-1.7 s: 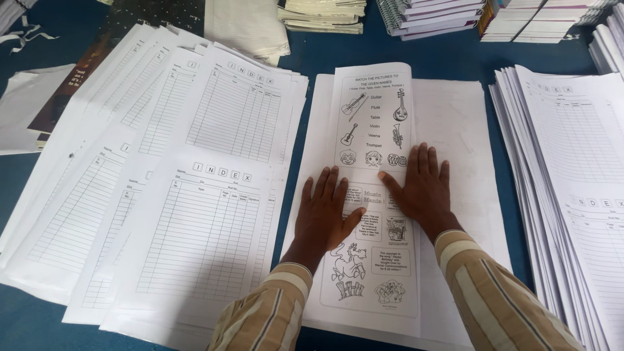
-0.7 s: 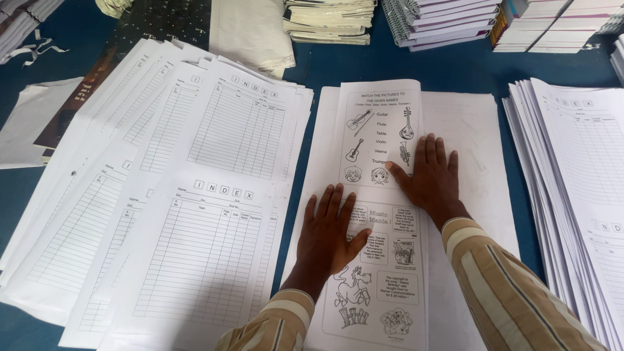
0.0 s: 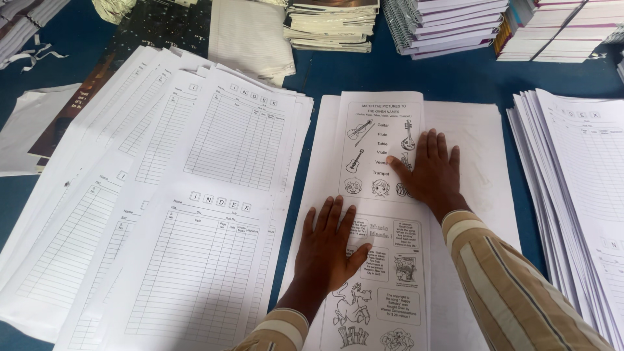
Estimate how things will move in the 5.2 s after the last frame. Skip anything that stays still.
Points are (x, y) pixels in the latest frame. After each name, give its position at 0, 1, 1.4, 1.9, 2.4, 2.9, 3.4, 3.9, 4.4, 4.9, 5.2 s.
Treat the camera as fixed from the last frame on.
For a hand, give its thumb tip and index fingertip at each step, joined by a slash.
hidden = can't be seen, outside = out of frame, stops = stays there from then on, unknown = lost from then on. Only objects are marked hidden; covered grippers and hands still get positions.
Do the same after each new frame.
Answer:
white printed sheet with index table and music pictures: (381, 214) (381, 223) (380, 226) (379, 222) (379, 219) (377, 213) (376, 209) (374, 205) stops
left hand: (369, 245)/(349, 205) (368, 254)/(348, 213) (366, 257)/(347, 216) (366, 254)/(347, 214) (366, 250)/(348, 211) (365, 243)/(347, 205) (365, 239)/(346, 202) (364, 237)/(346, 199) (366, 232)/(347, 195) (365, 229)/(347, 192) (368, 226)/(350, 189)
right hand: (389, 160)/(425, 131) (389, 137)/(426, 108) (389, 129)/(425, 102) (390, 133)/(424, 105) (391, 144)/(424, 118) (391, 159)/(421, 132) (390, 175)/(419, 147) (389, 187)/(419, 158) (390, 202)/(419, 172) (389, 213)/(419, 183) (392, 220)/(422, 189)

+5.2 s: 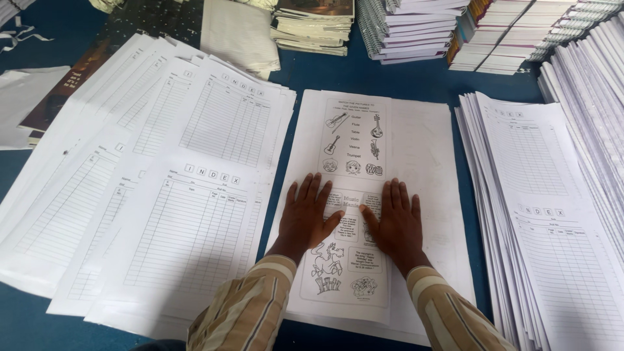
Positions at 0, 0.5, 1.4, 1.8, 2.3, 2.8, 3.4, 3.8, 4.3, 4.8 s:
white printed sheet with index table and music pictures: (351, 191) (352, 190) (349, 187) (348, 188) (349, 187) (350, 187) (349, 187) (348, 186) (346, 188) (335, 184)
left hand: (343, 212)/(327, 179) (345, 207)/(330, 176) (345, 206)/(329, 174) (344, 206)/(329, 172) (343, 206)/(328, 174) (345, 206)/(329, 173) (342, 209)/(326, 176) (370, 196)/(356, 205) (355, 199)/(349, 211) (334, 185)/(327, 195)
right hand: (363, 207)/(390, 181) (365, 219)/(391, 192) (362, 245)/(385, 218) (354, 264)/(376, 233) (354, 266)/(374, 233) (377, 215)/(401, 211) (380, 204)/(378, 212) (392, 203)/(378, 213) (375, 209)/(371, 210) (369, 206)/(369, 212)

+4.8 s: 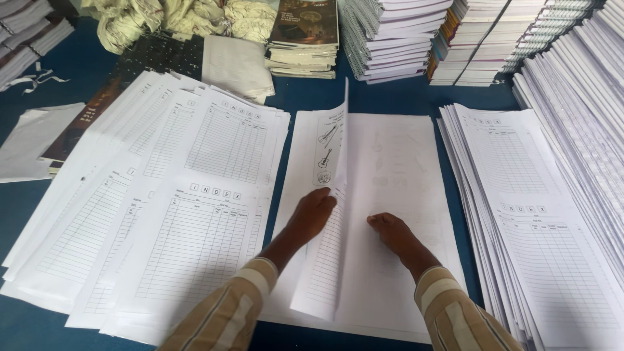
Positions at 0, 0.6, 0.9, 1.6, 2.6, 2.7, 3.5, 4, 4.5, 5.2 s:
white printed sheet with index table and music pictures: (333, 198) (273, 182) (238, 187) (190, 192) stops
left hand: (332, 199)/(327, 209) (256, 172)/(263, 180) (214, 178)/(220, 185) (157, 199)/(138, 187) (293, 216)/(290, 207) (298, 218)/(293, 208) (305, 224)/(296, 209) stops
right hand: (368, 217)/(369, 224) (367, 220)/(369, 225) (365, 222)/(369, 224) (365, 224)/(371, 225) (362, 241)/(370, 224) (361, 241)/(370, 223) (383, 231)/(389, 222) (415, 227)/(435, 216) (419, 225)/(450, 227) (440, 219)/(447, 225)

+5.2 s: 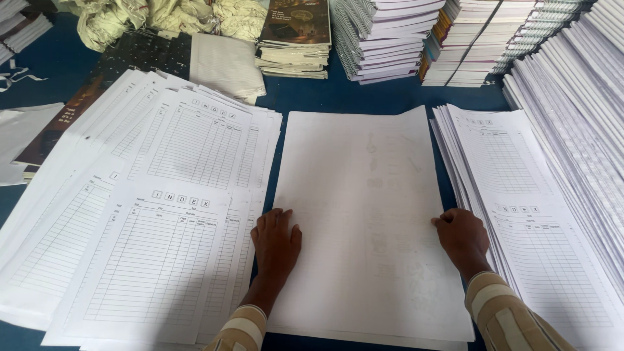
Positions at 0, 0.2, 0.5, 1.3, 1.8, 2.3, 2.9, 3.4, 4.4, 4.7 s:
white printed sheet with index table and music pictures: (358, 210) (357, 209) (360, 209) (369, 210) (370, 211) (366, 212) (388, 211) (382, 208) (365, 205) (358, 202)
left hand: (295, 226)/(287, 212) (293, 226)/(283, 209) (293, 226)/(279, 210) (307, 230)/(287, 213) (313, 232)/(297, 216) (313, 232)/(302, 214) (316, 231)/(308, 214) (320, 234)/(326, 226) (333, 234)/(325, 234) (324, 237)/(317, 239)
right hand: (433, 220)/(440, 226) (438, 218)/(441, 226) (445, 213)/(446, 213) (468, 212)/(472, 206) (463, 206)/(474, 198) (425, 197)/(437, 180) (389, 197)/(400, 171) (361, 199)/(372, 171) (343, 194)/(358, 173) (371, 203)/(393, 180)

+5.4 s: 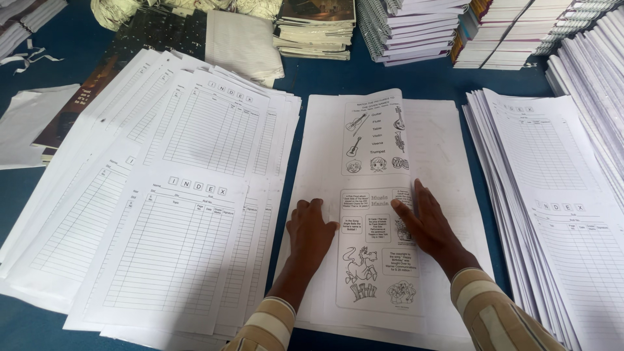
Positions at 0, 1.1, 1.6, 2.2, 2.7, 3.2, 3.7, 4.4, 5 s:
white printed sheet with index table and music pictures: (371, 193) (365, 193) (364, 194) (364, 195) (363, 197) (358, 197) (354, 197) (351, 201) (347, 205)
left hand: (336, 226)/(319, 203) (326, 225)/(321, 204) (324, 230)/(333, 207) (327, 229)/(338, 212) (339, 223)/(336, 198) (343, 213)/(336, 195) (345, 217)/(339, 186) (346, 223)/(335, 189) unknown
right hand: (394, 203)/(418, 183) (395, 204)/(420, 184) (393, 189)/(422, 172) (342, 205)/(348, 185) (354, 211)/(378, 185) (371, 213)/(401, 189) (367, 213)/(398, 185) (363, 197)/(392, 167) (358, 178)/(390, 151)

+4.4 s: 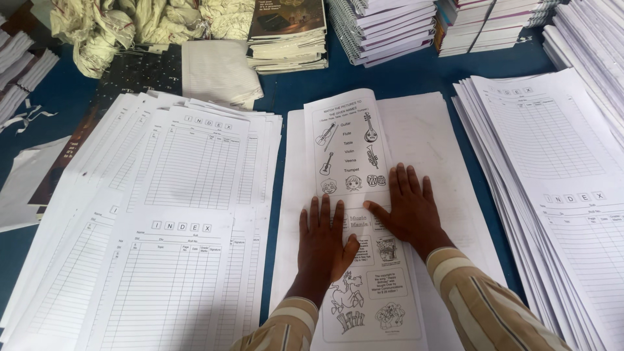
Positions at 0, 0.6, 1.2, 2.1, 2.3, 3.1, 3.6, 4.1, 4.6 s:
white printed sheet with index table and music pictures: (356, 210) (354, 214) (356, 219) (357, 227) (358, 229) (359, 230) (357, 225) (355, 221) (354, 218)
right hand: (368, 204)/(395, 168) (361, 185)/(390, 151) (358, 167)/(388, 135) (355, 150)/(386, 117) (355, 145)/(385, 113) (354, 139)/(384, 108) (358, 148)/(385, 119) (358, 153)/(384, 125) (359, 164)/(384, 135)

